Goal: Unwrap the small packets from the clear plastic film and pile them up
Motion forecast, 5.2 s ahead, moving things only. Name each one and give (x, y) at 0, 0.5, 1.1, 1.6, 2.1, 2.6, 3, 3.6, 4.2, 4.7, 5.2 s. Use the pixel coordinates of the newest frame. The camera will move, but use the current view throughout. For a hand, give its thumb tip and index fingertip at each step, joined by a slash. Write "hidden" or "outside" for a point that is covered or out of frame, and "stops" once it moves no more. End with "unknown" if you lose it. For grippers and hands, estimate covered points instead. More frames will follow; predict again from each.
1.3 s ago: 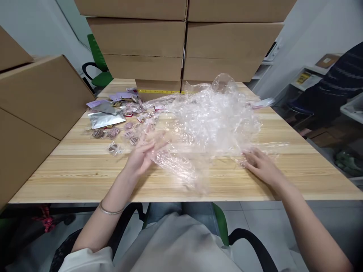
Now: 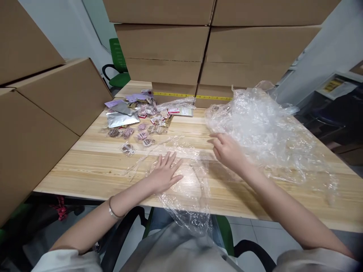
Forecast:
clear plastic film sheet: (181, 180) (187, 176) (187, 170) (184, 164) (184, 163) (184, 163) (191, 163) (193, 158) (192, 158) (191, 156) (191, 155)
pair of small round purple packets: (145, 139) (145, 139) (145, 139) (145, 139) (145, 139) (196, 177) (199, 170) (198, 161) (199, 161) (198, 162) (203, 161)
left hand: (183, 176)/(184, 159) (186, 177)/(189, 159) (165, 157)/(159, 150) (155, 131)/(153, 130) (148, 144)/(147, 138) (191, 167)/(205, 167) (182, 182)/(196, 160) (171, 179)/(174, 166) (166, 150)/(164, 158) (165, 145)/(163, 154) (195, 179)/(200, 158)
right hand: (213, 146)/(205, 141) (193, 135)/(195, 138) (202, 133)/(201, 136) (217, 140)/(220, 136) (196, 180)/(192, 154) (213, 171)/(205, 160) (218, 189)/(217, 188) (218, 157)/(219, 163) (217, 152)/(218, 156) (218, 148)/(220, 154) (215, 151)/(216, 155)

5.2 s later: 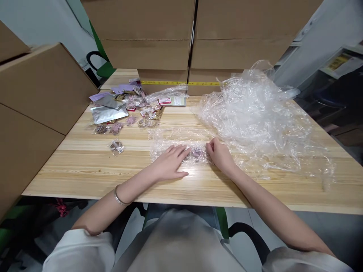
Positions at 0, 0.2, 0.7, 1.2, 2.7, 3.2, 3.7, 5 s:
clear plastic film sheet: (181, 149) (180, 149) (181, 151) (179, 140) (187, 140) (191, 142) (187, 141) (185, 140)
pair of small round purple packets: (194, 154) (192, 155) (189, 154) (187, 142) (188, 143) (192, 145) (190, 144) (188, 143)
left hand: (186, 173)/(192, 152) (174, 168)/(187, 152) (159, 162)/(170, 154) (155, 135)/(155, 141) (181, 141)/(185, 127) (193, 160)/(192, 147) (189, 159)/(191, 149) (187, 158)/(191, 143)
right hand: (208, 143)/(209, 147) (204, 163)/(197, 143) (207, 157)/(195, 146) (203, 134)/(205, 145) (182, 157)/(176, 147) (204, 141)/(206, 133) (196, 141)/(197, 144) (188, 153)/(188, 135)

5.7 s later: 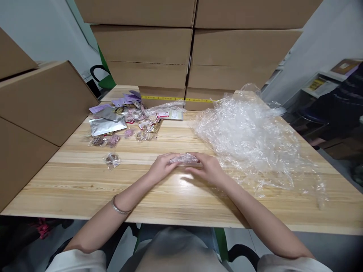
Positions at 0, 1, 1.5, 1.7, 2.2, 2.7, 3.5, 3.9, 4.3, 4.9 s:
clear plastic film sheet: (184, 159) (312, 87) hidden hidden hidden hidden hidden hidden hidden hidden
pair of small round purple packets: (185, 159) (311, 88) hidden hidden hidden hidden hidden hidden hidden hidden
clear plastic film sheet: hidden hidden hidden hidden (245, 118) (174, 196) (171, 184) (168, 188) stops
silver and green foil pouches: (107, 123) (107, 123) (107, 123) (107, 123) (107, 123) (107, 123) (107, 123) (107, 123) (107, 119) (95, 117)
left hand: (180, 162)/(183, 158) (178, 150)/(176, 148) (181, 151)/(180, 151) (182, 154)/(182, 154) (181, 154)/(182, 154) (173, 155)/(177, 165) (151, 158)/(146, 163) (123, 135)/(115, 129) (122, 128)/(120, 116) (86, 114)/(87, 117)
right hand: (187, 166)/(186, 156) (324, 75)/(307, 82) unknown

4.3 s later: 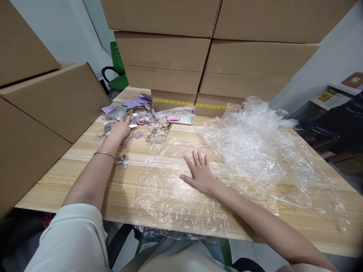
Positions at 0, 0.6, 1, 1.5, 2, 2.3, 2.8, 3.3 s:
clear plastic film sheet: (180, 190) (180, 190) (180, 190) (180, 190) (180, 190) (180, 190) (185, 188) (188, 184)
silver and green foil pouches: (119, 119) (113, 117) (174, 159) (190, 189) (184, 187) (184, 187) (188, 187) (190, 188)
left hand: (133, 128)/(131, 117) (106, 114)/(105, 117) (167, 146)/(171, 144) (177, 183)/(176, 158) (159, 182)/(169, 172) (130, 185)/(145, 177) (141, 200)/(155, 189) (148, 191)/(147, 198)
right hand: (180, 177)/(184, 155) (179, 167)/(182, 146) (183, 166)/(180, 147) (186, 181)/(175, 167) (235, 196)/(215, 188) (236, 210)/(220, 202) (232, 201)/(224, 201) (222, 182)/(228, 195)

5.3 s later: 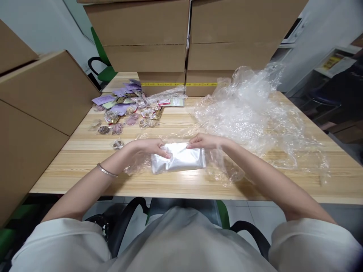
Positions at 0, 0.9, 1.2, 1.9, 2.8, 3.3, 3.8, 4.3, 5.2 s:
clear plastic film sheet: (177, 156) (172, 159) (171, 157) (174, 147) (168, 148) (163, 146) (162, 147) (174, 147) (180, 148)
silver and green foil pouches: (179, 157) (172, 161) (173, 157) (176, 147) (175, 148) (172, 147) (171, 149) (174, 148) (180, 148)
right hand: (187, 149)/(194, 154) (200, 172)/(186, 157) (205, 156)/(195, 155) (206, 147)/(203, 131) (202, 133)/(200, 139) (180, 145)/(173, 137) (178, 151)/(173, 141) (177, 151)/(173, 140) (189, 156)/(178, 147)

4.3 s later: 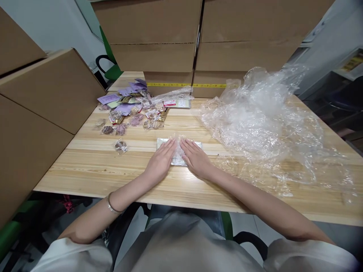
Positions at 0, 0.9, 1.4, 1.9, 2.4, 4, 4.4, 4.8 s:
heap of clear plastic film: (258, 116) (258, 116) (258, 116) (258, 116) (258, 116) (251, 129) (253, 125) (253, 125)
clear plastic film sheet: (179, 151) (185, 153) (243, 176) outside hidden hidden hidden hidden
silver and green foil pouches: (179, 152) (185, 153) (243, 176) outside hidden hidden hidden hidden
clear plastic film sheet: hidden hidden hidden hidden (255, 100) (289, 31) (181, 155) (179, 163)
left hand: (172, 154)/(177, 142) (176, 156)/(185, 150) (225, 163)/(227, 159) (191, 143)/(193, 139) (193, 145)/(196, 140) (201, 103)/(201, 107) (168, 136)/(170, 143) (159, 158)/(153, 159)
right hand: (182, 156)/(178, 143) (194, 162)/(182, 151) (255, 174)/(245, 167) outside (267, 95)/(266, 95) (233, 102)/(239, 108) unknown

